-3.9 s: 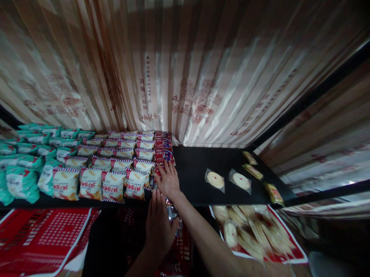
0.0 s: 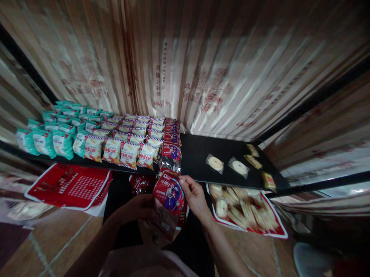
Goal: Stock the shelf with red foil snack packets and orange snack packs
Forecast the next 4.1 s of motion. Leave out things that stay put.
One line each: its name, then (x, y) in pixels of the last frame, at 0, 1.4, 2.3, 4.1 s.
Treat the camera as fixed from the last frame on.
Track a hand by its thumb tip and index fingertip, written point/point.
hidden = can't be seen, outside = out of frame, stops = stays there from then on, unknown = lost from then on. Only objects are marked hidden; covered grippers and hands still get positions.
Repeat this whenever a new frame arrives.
red foil snack packet: (169, 204) (187, 162) (175, 127) (171, 125)
left hand: (156, 215)/(161, 208) (181, 168)/(178, 155) (175, 131)/(177, 125) (171, 129)/(174, 129)
right hand: (179, 180)/(177, 186) (194, 154)/(198, 150) (180, 125)/(180, 121) (173, 124)/(172, 122)

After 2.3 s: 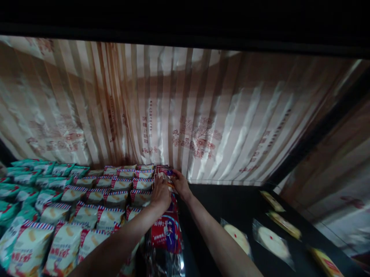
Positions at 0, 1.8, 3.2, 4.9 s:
right hand: (171, 177)/(171, 171) (163, 174)/(162, 171) (179, 196)/(175, 196) outside

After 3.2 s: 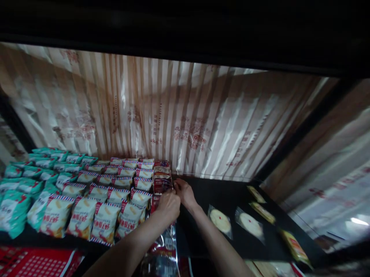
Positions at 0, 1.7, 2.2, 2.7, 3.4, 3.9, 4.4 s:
red foil snack packet: hidden hidden hidden hidden outside outside (169, 253)
right hand: (175, 183)/(172, 183) outside unknown

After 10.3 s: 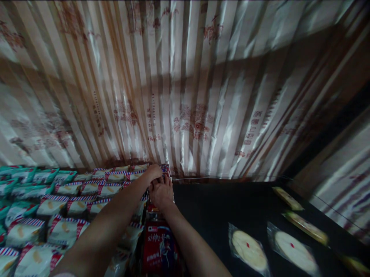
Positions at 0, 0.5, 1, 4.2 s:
right hand: (151, 184)/(152, 177) (152, 183)/(152, 178) (152, 184)/(154, 180) (178, 192)/(178, 185)

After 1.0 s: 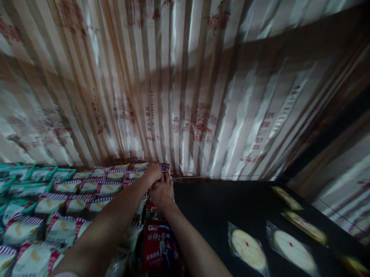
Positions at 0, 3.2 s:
left hand: (163, 174)/(161, 171) (173, 188)/(169, 187)
right hand: (151, 183)/(153, 179) (177, 192)/(177, 184)

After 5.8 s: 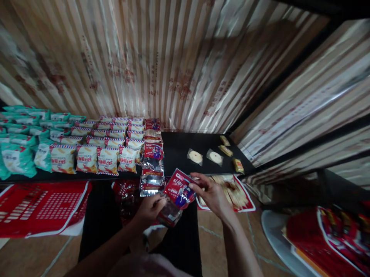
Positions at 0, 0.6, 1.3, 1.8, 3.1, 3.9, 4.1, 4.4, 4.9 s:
red foil snack packet: (176, 198) (168, 176) (159, 146) (155, 140) (153, 138) (155, 123) stops
left hand: (167, 200)/(165, 209) (163, 176)/(162, 181) (153, 157)/(148, 149) (152, 151)/(151, 147) (154, 150)/(153, 148) unknown
right hand: (190, 185)/(190, 175) (178, 167)/(179, 166) (164, 135)/(164, 135) (161, 132)/(161, 132) (147, 133)/(148, 130) (149, 137)/(151, 130) stops

